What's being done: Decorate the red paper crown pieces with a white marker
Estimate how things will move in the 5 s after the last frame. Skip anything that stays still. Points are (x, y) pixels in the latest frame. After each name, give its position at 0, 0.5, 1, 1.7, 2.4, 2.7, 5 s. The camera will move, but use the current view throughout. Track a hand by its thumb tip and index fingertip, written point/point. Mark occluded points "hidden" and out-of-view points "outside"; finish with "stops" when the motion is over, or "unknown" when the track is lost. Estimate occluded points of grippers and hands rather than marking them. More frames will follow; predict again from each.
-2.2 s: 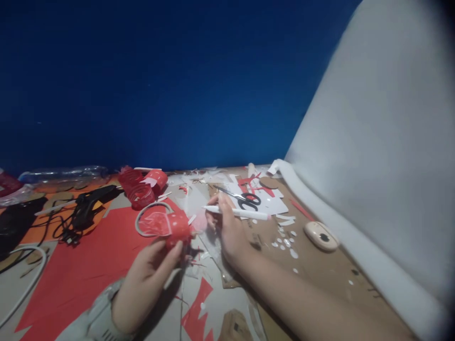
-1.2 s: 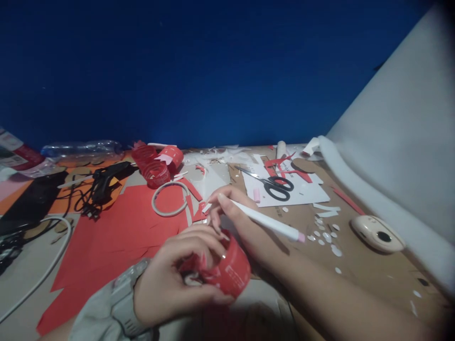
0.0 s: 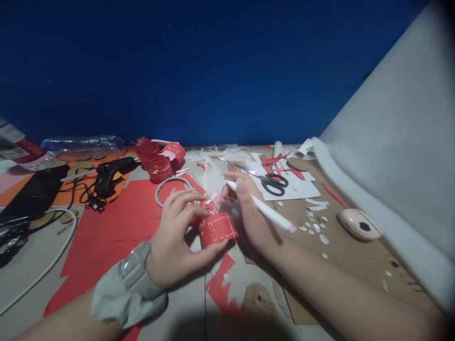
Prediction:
red paper crown piece: (215, 228) (204, 231) (213, 266) (202, 259) (212, 265) stops
white marker with pink end: (262, 207) (272, 206) (263, 220) (262, 233) (264, 233) (266, 234) (266, 239)
left hand: (222, 238)/(210, 217) (218, 241)/(203, 223) (224, 250)/(224, 235) (209, 221)/(209, 222) (207, 234)/(211, 232) (206, 234)/(211, 228) (207, 234)/(209, 230)
right hand: (237, 181)/(227, 180) (234, 190)/(242, 208) (226, 210)/(235, 223) (220, 220)/(231, 235) (219, 227)/(235, 243) (219, 229)/(234, 246) (218, 233)/(235, 254)

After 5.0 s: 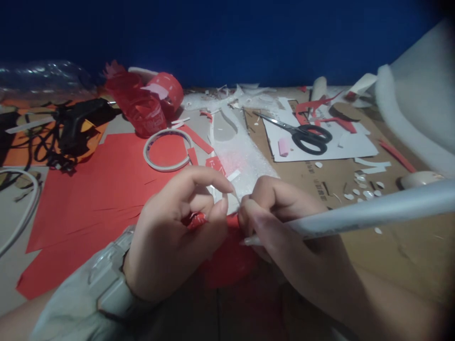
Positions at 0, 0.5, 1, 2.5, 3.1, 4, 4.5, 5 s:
red paper crown piece: (224, 248) (227, 248) (220, 245) (219, 246) (218, 243) (218, 242) (217, 245) (218, 241)
white marker with pink end: (352, 216) (344, 203) (333, 211) (356, 218) (355, 219) (369, 224) (370, 229) (366, 212)
left hand: (219, 204)/(221, 198) (216, 201)/(228, 197) (209, 200)/(220, 195) (211, 199)/(222, 192) (209, 198)/(218, 190) (208, 196)/(217, 188) (210, 196)/(220, 191) (208, 191)/(217, 186)
right hand: (241, 202)/(268, 235) (248, 202)/(277, 236) (237, 206)/(264, 230) (240, 211)/(267, 237) (241, 211)/(270, 238) (244, 214)/(271, 246) (241, 217)/(270, 246) (262, 191)/(283, 227)

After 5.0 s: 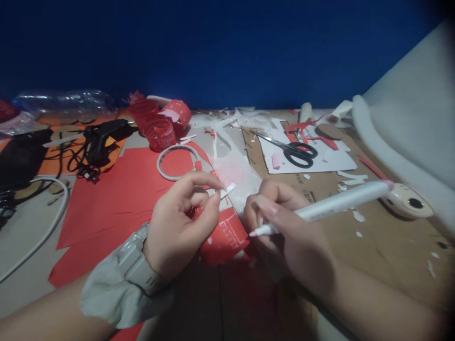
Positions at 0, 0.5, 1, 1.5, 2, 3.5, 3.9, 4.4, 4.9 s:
red paper crown piece: (222, 236) (221, 229) (226, 240) (230, 256) (230, 255) (229, 249) stops
white marker with pink end: (321, 209) (336, 220) (348, 236) (335, 228) (336, 227) (339, 227) (333, 228) stops
left hand: (214, 196)/(221, 192) (227, 197)/(229, 186) (231, 207)/(237, 194) (233, 218)/(246, 191) (233, 214)/(245, 187) (233, 210)/(244, 192) (230, 210)/(244, 192) (229, 212)/(245, 192) (230, 208)/(241, 189)
right hand: (254, 196)/(271, 223) (259, 198)/(266, 226) (252, 209)/(260, 234) (243, 213)/(268, 233) (242, 214)/(267, 234) (243, 211)/(267, 236) (241, 214)/(263, 236) stops

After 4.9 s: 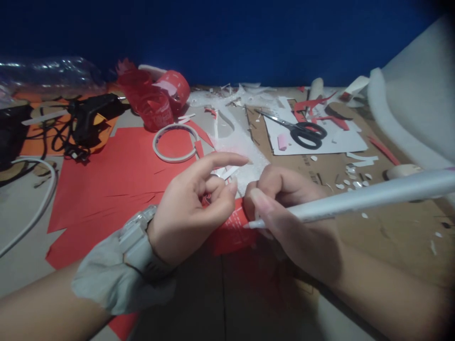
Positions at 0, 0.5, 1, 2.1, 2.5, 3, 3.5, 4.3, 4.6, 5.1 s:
red paper crown piece: (230, 228) (230, 228) (229, 228) (224, 226) (224, 225) (223, 225) (224, 224) (225, 225) (231, 219) (232, 226)
white marker with pink end: (352, 202) (352, 205) (348, 206) (343, 208) (344, 207) (347, 208) (346, 206) (345, 205) (394, 216) (365, 208)
left hand: (234, 188)/(246, 167) (232, 189)/(247, 168) (233, 186)/(244, 165) (229, 181)/(236, 166) (228, 181)/(236, 165) (229, 182)/(235, 165) (228, 181)/(234, 163) (228, 180)/(236, 162) (242, 182)/(237, 153) (235, 188)/(246, 164)
right hand: (247, 193)/(273, 216) (246, 194)/(272, 216) (242, 204)/(273, 221) (239, 200)/(266, 216) (242, 200)/(270, 217) (242, 200)/(268, 216) (241, 204)/(269, 217) (244, 198)/(270, 216) (282, 181)/(281, 214) (257, 185)/(275, 207)

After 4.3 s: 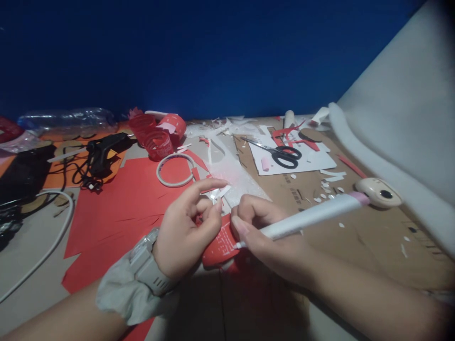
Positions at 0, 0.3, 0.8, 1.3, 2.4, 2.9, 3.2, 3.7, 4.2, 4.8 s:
red paper crown piece: (220, 242) (223, 236) (225, 242) stops
white marker with pink end: (303, 220) (326, 227) (315, 222) (293, 206) (297, 206) (296, 207) (296, 205) (300, 209) (293, 204) (297, 208)
left hand: (220, 202)/(226, 187) (230, 204)/(225, 181) (226, 209)/(233, 188) (229, 216)/(238, 191) (229, 214)/(238, 188) (229, 213)/(237, 188) stops
right hand: (232, 217)/(254, 231) (255, 204)/(261, 229) (241, 207)/(257, 224) (234, 204)/(252, 219) (231, 211)/(254, 222) (232, 212)/(256, 221) (232, 212)/(255, 222) (231, 215)/(256, 223) (234, 210)/(256, 222) (229, 213)/(254, 223)

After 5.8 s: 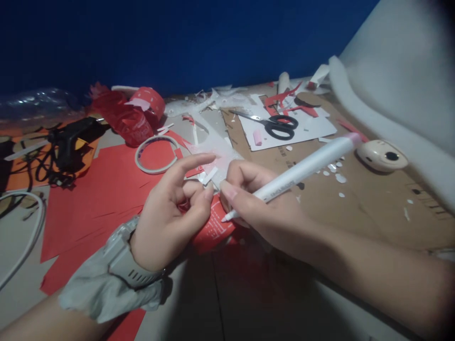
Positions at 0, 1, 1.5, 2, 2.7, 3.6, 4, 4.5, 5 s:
white marker with pink end: (291, 177) (291, 176) (292, 177) (295, 177) (296, 177) (327, 188) (297, 182) (285, 175) (291, 176)
left hand: (215, 188)/(215, 159) (215, 187)/(212, 153) (213, 188)/(213, 155) (215, 188)/(214, 154) (215, 188)/(213, 155) (212, 186)/(213, 155) (214, 193)/(221, 165) (215, 193)/(224, 169) (216, 193)/(224, 167)
right hand: (215, 191)/(240, 202) (219, 187)/(242, 203) (218, 189)/(242, 205) (216, 191)/(244, 205) (216, 189)/(242, 207) (227, 188)/(250, 212) (219, 182)/(244, 201) (216, 178)/(238, 196) (215, 184)/(241, 197)

